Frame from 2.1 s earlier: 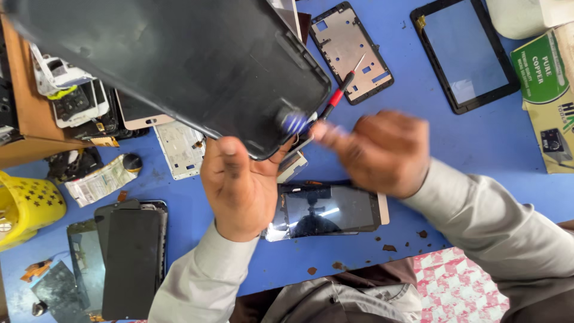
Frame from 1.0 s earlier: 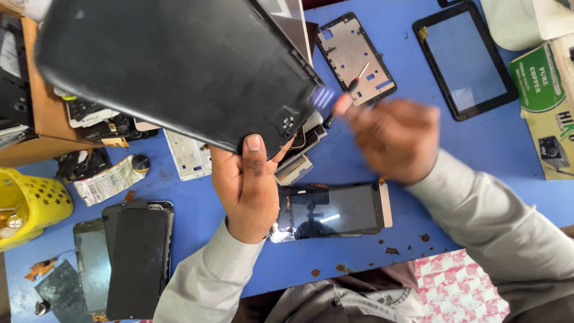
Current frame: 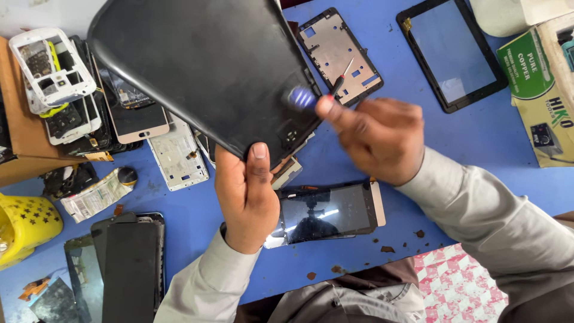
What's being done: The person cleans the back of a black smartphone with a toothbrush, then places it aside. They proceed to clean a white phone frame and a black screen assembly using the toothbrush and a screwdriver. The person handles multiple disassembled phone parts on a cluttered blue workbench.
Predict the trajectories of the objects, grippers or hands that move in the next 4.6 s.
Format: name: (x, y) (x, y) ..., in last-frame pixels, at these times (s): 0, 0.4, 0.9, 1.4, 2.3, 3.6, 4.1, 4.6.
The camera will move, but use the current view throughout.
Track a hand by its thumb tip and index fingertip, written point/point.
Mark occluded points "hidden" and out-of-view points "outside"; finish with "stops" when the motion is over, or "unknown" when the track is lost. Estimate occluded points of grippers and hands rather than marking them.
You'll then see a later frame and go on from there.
black device back cover: (211, 61) (223, 63) (226, 56) (184, 55) (171, 62) (232, 65) (289, 80) (288, 91)
blue and pink toothbrush: (330, 110) (320, 128) (318, 135) (310, 145) (318, 133) (348, 90) (378, 68) (374, 72)
left hand: (259, 148)/(259, 127) (253, 151)/(266, 136) (252, 154)/(264, 135) (224, 155)/(231, 123) (226, 145)/(233, 115) (244, 140)/(253, 137) (253, 143)/(229, 107) (250, 144)/(234, 109)
right hand: (340, 121)/(321, 102) (335, 130)/(313, 118) (342, 136)/(314, 124) (336, 141)/(302, 138) (334, 128)/(324, 121) (354, 95)/(356, 81) (366, 81)/(375, 73) (371, 78)/(379, 63)

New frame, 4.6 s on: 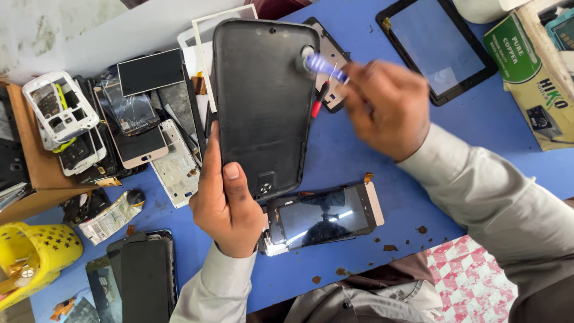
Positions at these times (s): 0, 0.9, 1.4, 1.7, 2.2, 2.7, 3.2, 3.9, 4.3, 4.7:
black device back cover: (264, 108) (266, 114) (262, 111) (261, 105) (272, 110) (266, 108) (258, 105) (293, 117) (341, 122) (326, 108)
blue and pink toothbrush: (345, 79) (344, 94) (346, 88) (348, 86) (346, 77) (351, 66) (353, 73) (357, 75) (411, 79) (414, 75)
left hand: (232, 162)/(214, 130) (227, 163)/(213, 136) (226, 165)/(209, 135) (227, 166)/(208, 137) (243, 172)/(225, 145) (233, 163)/(216, 134) (226, 162)/(210, 132) (261, 170)/(247, 145) (306, 177)/(301, 165) (353, 200)/(348, 158)
right hand: (343, 85)/(348, 70) (343, 95)/(346, 81) (343, 89)/(347, 81) (341, 90)/(348, 80) (343, 78)/(348, 74) (344, 78)/(351, 64) (341, 80)/(343, 61) (342, 89)/(355, 82) (425, 89)/(385, 86) (382, 74)/(375, 71)

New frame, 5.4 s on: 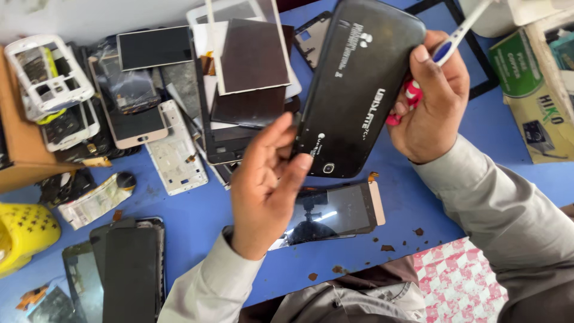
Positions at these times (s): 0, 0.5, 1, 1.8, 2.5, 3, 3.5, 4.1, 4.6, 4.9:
black device back cover: (359, 88) (356, 110) (315, 109) (327, 121) (335, 102) (86, 216) outside (129, 302) stops
blue and pink toothbrush: (445, 49) (407, 68) (355, 85) (365, 92) (400, 46) (378, 51) (374, 54) (384, 48) (398, 40) (398, 39)
left hand: (304, 160)/(289, 117) (317, 175)/(310, 153) (303, 173)/(291, 139) (311, 175)/(305, 147) (293, 168)/(292, 139) outside outside (185, 313)/(162, 306) (218, 229)/(195, 214) (218, 209)/(184, 188)
right hand: (426, 53)/(413, 55) (400, 84)/(405, 39) (360, 93)/(360, 49) (358, 103)/(363, 63) (391, 79)/(414, 28) (377, 67)/(378, 29) (373, 72)/(374, 45) (375, 67)/(376, 49) (394, 59)/(397, 37) (398, 56)/(399, 32)

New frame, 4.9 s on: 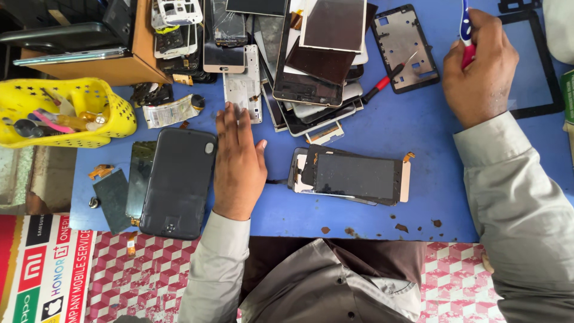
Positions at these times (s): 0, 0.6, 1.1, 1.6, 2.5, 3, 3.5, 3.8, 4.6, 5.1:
blue and pink toothbrush: (466, 31) (451, 22) (452, 24) (451, 23) (453, 26) (448, 22) (447, 25) stops
left hand: (263, 142)/(245, 113) (224, 150)/(217, 121) (77, 72)/(64, 50) (47, 10)/(59, 9) (52, 18)/(50, 10) (34, 1)/(38, 1) outside (58, 25)/(41, 13) (67, 21)/outside (54, 17)/(62, 18)
right hand: (463, 49)/(470, 24) (458, 49)/(457, 28) (458, 49)/(458, 30) (457, 48)/(456, 31) (460, 50)/(460, 32) (454, 48)/(456, 33) (452, 50)/(454, 33) (450, 49)/(454, 31) (454, 50)/(454, 35) (453, 52)/(454, 35)

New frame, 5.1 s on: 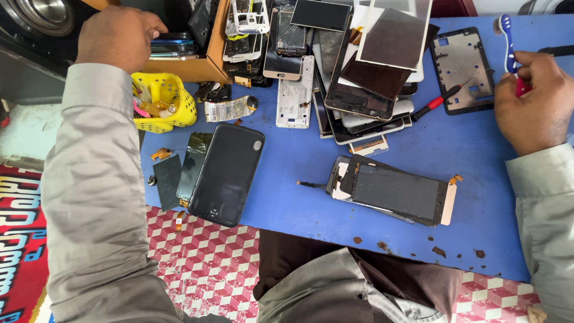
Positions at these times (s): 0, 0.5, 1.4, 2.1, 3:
blue and pink toothbrush: (510, 62) (509, 67) (507, 68) (505, 68) (499, 67)
grey phone housing: hidden hidden hidden (179, 16) (197, 5)
left hand: (154, 28)/(160, 29) (164, 40)/(157, 21) (203, 4)/outside outside (203, 11)/(190, 6)
right hand: (515, 87)/(518, 70) (507, 83)/(514, 74) (510, 88)/(513, 75) (507, 87)/(512, 75) (500, 83)/(505, 71)

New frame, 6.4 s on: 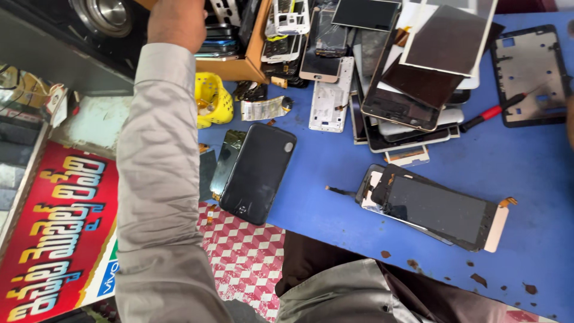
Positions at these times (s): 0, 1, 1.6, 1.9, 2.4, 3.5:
blue and pink toothbrush: hidden outside (528, 102) (491, 113) (502, 109) (518, 101)
left hand: (205, 10)/(200, 6) (216, 11)/outside (218, 3)/outside (218, 10)/(219, 3) outside outside

